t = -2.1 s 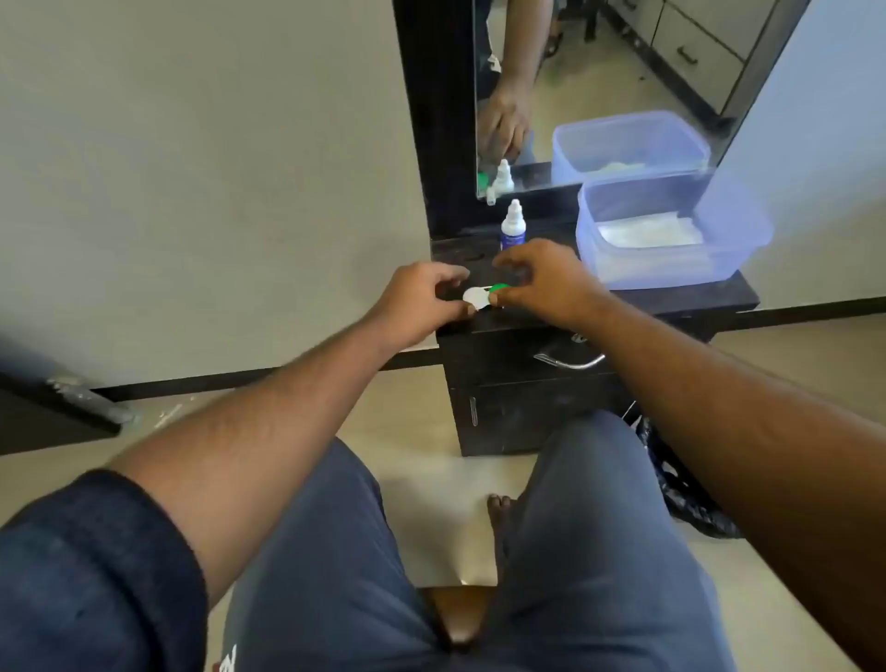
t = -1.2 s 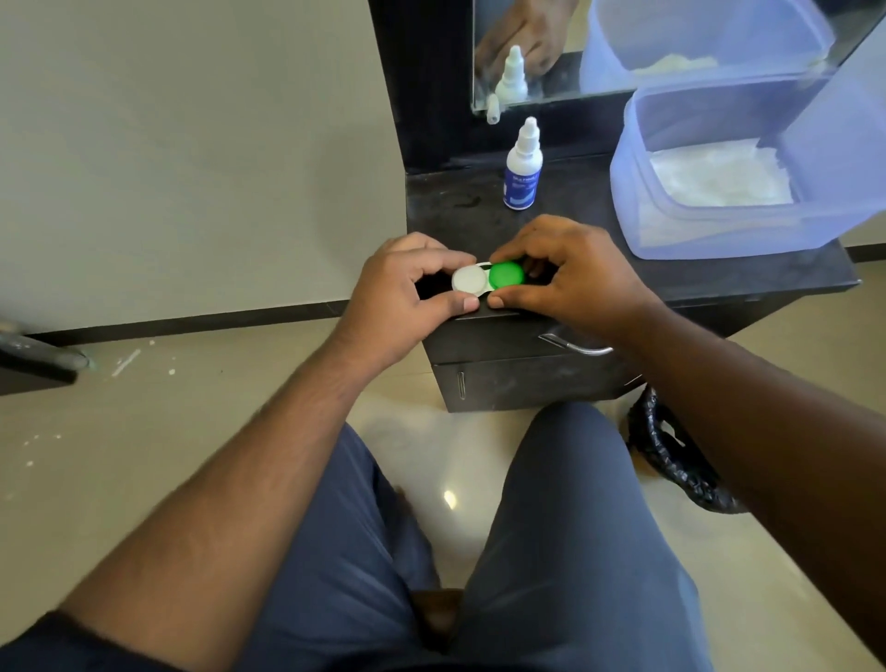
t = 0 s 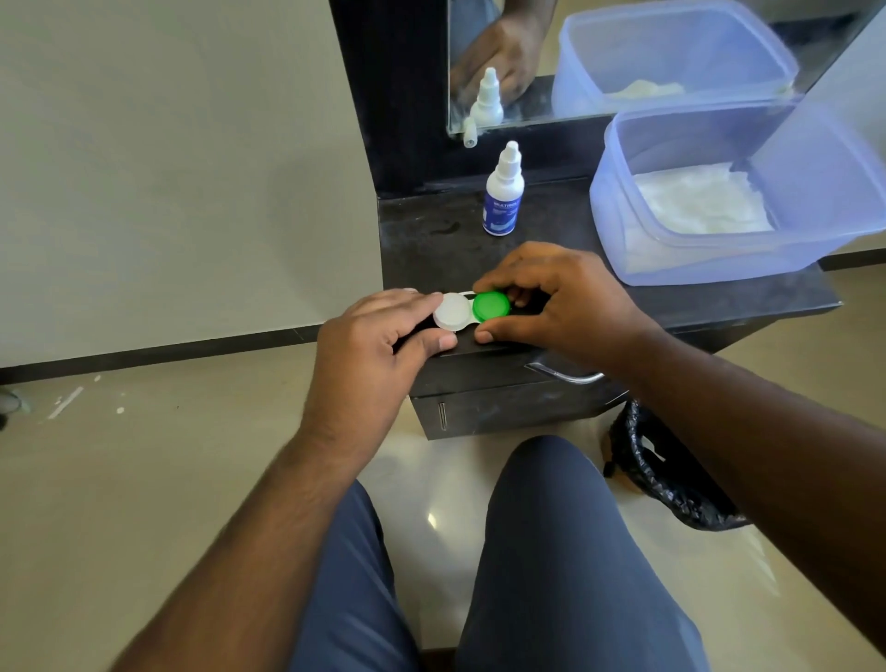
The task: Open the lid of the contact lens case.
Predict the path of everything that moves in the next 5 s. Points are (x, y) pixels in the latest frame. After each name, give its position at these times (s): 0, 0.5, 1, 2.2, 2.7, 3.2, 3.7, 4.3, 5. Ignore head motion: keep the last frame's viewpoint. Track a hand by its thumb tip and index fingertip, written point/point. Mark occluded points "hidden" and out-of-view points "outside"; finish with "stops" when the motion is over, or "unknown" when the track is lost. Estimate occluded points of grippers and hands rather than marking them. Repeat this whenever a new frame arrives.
translucent white lens case lid: (453, 310) (450, 315) (442, 315) (441, 259) stops
left hand: (448, 330)/(438, 285) (444, 327)/(444, 276) (444, 327)/(438, 296) (461, 341)/(445, 288) (457, 339)/(449, 302) (456, 339)/(448, 292) (454, 335)/(442, 282) (456, 338)/(450, 290) (457, 334)/(449, 286)

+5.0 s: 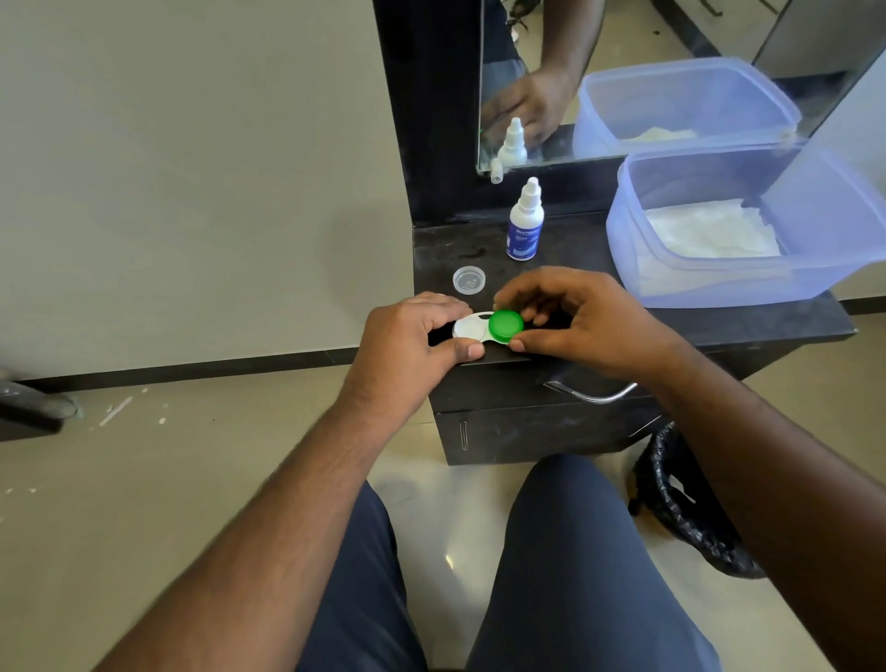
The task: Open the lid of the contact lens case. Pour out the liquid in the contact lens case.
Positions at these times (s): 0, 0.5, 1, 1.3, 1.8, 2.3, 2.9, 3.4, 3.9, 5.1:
white contact lens case: (486, 328) (488, 327) (489, 328) (497, 329) (638, 355) outside (880, 450) (831, 442) hidden (834, 417)
green lens case lid: (505, 326) (509, 282) (516, 284) stops
left hand: (480, 345)/(474, 302) (481, 346)/(475, 304) (483, 348)/(478, 304) (495, 348)/(488, 315) (624, 378)/(622, 341) (807, 406)/(822, 347) (841, 360)/(853, 340) (844, 350)/(863, 334) (871, 354)/(877, 330) (852, 344)/(877, 331)
right hand: (510, 349)/(495, 303) (513, 288)/(516, 271) (527, 260)/(530, 242) (535, 334)/(533, 299) (642, 383)/(654, 332) outside (871, 471)/outside (829, 450)/(809, 420) (835, 433)/(806, 408) (838, 439)/(844, 400)

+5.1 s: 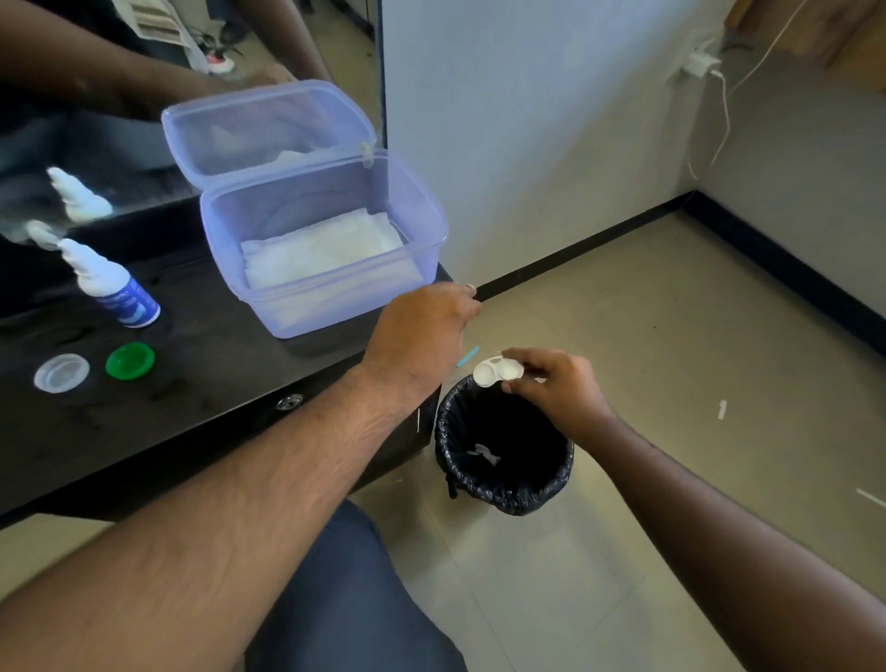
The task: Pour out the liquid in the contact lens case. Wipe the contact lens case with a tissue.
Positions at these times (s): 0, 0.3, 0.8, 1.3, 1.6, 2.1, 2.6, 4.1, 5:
white contact lens case: (498, 370) (487, 354) (233, 384) (150, 396) (152, 394) (151, 396) (159, 395) (159, 395) (130, 406)
white tissue: (323, 249) (323, 249) (323, 249) (323, 249) (323, 249) (323, 249) (323, 249) (239, 150) (165, 438)
left hand: (461, 315)/(476, 299) (426, 380)/(437, 318) (123, 468)/(100, 410) (75, 459)/(56, 418) (69, 457)/(51, 420) (55, 455)/(49, 412) (120, 339)/(106, 300) (178, 304)/(157, 243) (117, 437)/(93, 413)
right hand: (508, 386)/(505, 352) (496, 377)/(495, 337) (250, 418)/(226, 363) (148, 426)/(136, 374) (151, 422)/(139, 368) (152, 424)/(135, 364) (141, 283)/(121, 253) (256, 100)/(226, 69) (122, 437)/(142, 366)

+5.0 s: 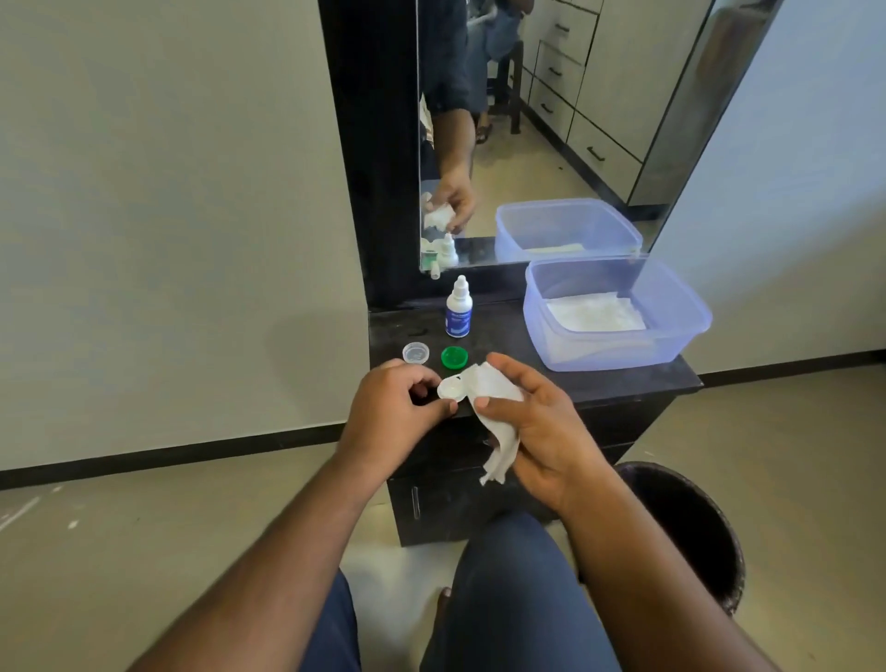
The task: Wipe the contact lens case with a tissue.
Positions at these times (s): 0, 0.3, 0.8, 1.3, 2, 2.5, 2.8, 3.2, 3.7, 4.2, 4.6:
white contact lens case: (464, 387) (467, 389) (452, 383) (447, 378) (446, 364) (446, 369) (443, 366) (438, 371) (430, 409) (423, 461) (424, 448)
white tissue: (497, 413) (513, 387) (495, 394) (492, 367) (476, 396) (452, 376) (452, 377) (455, 446) (455, 415) (487, 378) (482, 365)
left hand: (457, 404)/(445, 384) (472, 409)/(452, 353) (458, 399)/(444, 369) (435, 372)/(453, 373) (439, 369)/(453, 352) (438, 370)/(458, 361) (438, 374)/(455, 358) (436, 383)/(439, 344) (423, 417)/(440, 370) (417, 454)/(448, 440) (416, 449)/(442, 417)
right hand: (476, 403)/(486, 363) (506, 351)/(504, 334) (469, 368)/(469, 347) (472, 347)/(468, 326) (457, 374)/(457, 363) (467, 397)/(442, 378) (463, 394)/(444, 375) (442, 392)/(427, 384) (453, 414)/(434, 406) (439, 453)/(445, 452) (442, 437)/(446, 436)

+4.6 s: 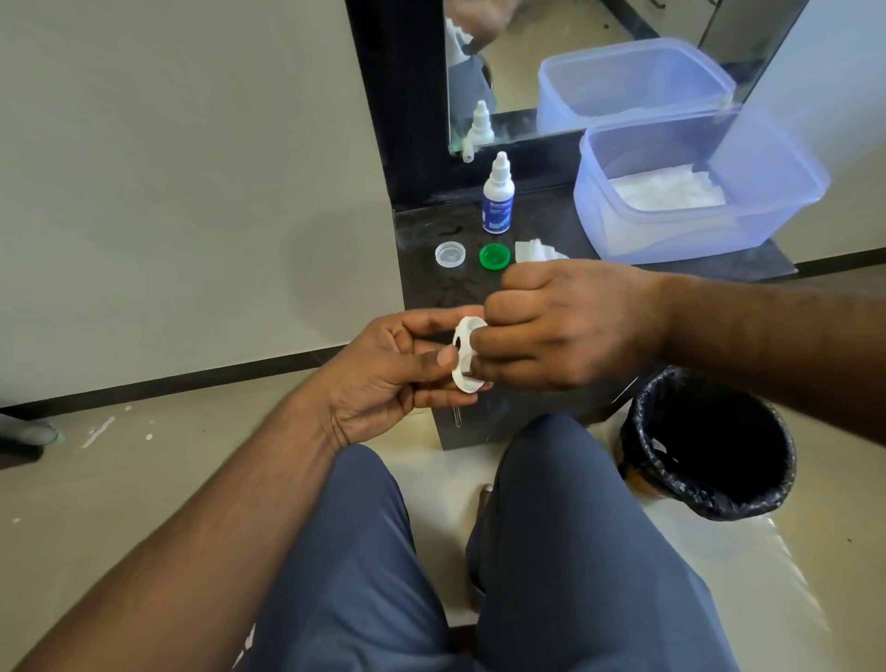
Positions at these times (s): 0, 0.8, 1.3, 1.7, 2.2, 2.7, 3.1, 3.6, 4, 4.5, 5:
white contact lens case: (468, 355) (438, 303) (436, 325) (453, 331) (444, 319) (449, 319) (441, 330) (458, 340) (458, 341) (469, 342) (474, 334)
white tissue: (536, 254) (484, 380) (472, 304) (464, 336) (463, 326) (501, 409) (557, 353) (460, 314) (467, 303) (493, 344) (528, 388)
left hand: (460, 356)/(486, 321) (453, 333)/(424, 275) (430, 333)/(426, 279) (447, 341)/(456, 287) (448, 338)/(435, 276) (456, 347)/(439, 283) (443, 348)/(428, 282) (443, 340)/(477, 314) (444, 344)/(477, 314) (470, 363)/(463, 282) (458, 358)/(471, 297)
right hand: (489, 341)/(491, 341) (456, 336)/(440, 333) (490, 315)/(463, 300) (483, 329)/(457, 329) (485, 336)/(458, 328) (462, 343)/(435, 335) (546, 292)/(528, 281) (494, 301)/(472, 297) (489, 288)/(460, 287) (479, 323)/(465, 322) (487, 326)/(492, 339)

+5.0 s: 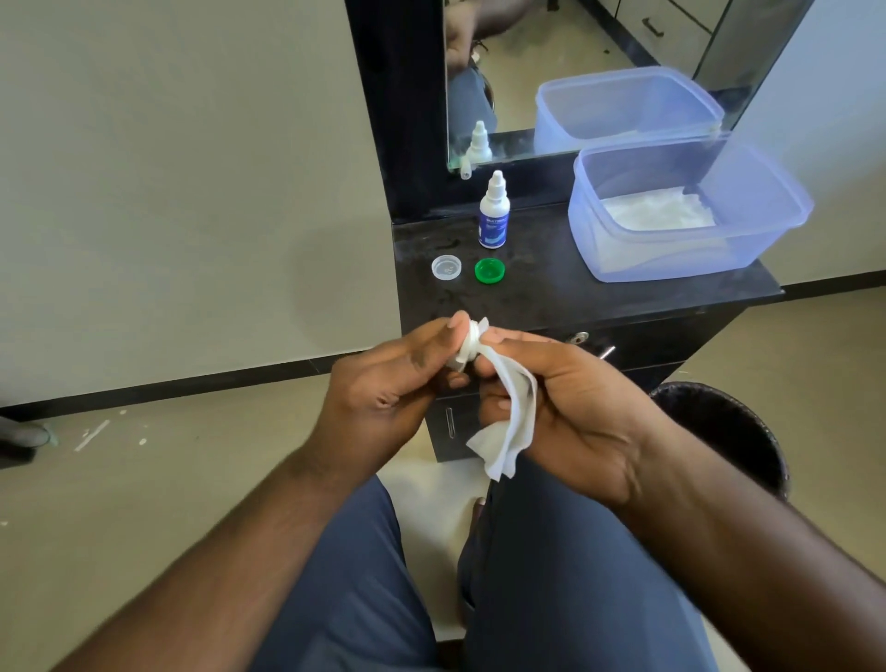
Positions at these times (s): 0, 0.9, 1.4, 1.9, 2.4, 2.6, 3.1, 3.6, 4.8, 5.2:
white contact lens case: (465, 346) (453, 360) (454, 358) (451, 368) (444, 399) (450, 390) (450, 392) (457, 395) (461, 374) (460, 370)
white tissue: (515, 400) (460, 335) (456, 333) (495, 357) (464, 388) (457, 367) (461, 351) (463, 365) (503, 374) (506, 391)
left hand: (450, 370)/(462, 310) (448, 348)/(481, 336) (442, 362)/(474, 334) (440, 373)/(457, 333) (450, 391)/(477, 404) (450, 383)/(475, 369) (435, 383)/(469, 373) (451, 391)/(475, 380) (462, 389)/(463, 333) (457, 388)/(458, 327)
right hand: (477, 340)/(481, 352) (474, 332)/(463, 329) (456, 325)/(472, 322) (444, 341)/(467, 330) (442, 367)/(467, 373) (459, 358)/(480, 360) (477, 346)/(468, 330) (474, 349)/(468, 345) (478, 341)/(467, 331) (476, 345)/(466, 344)

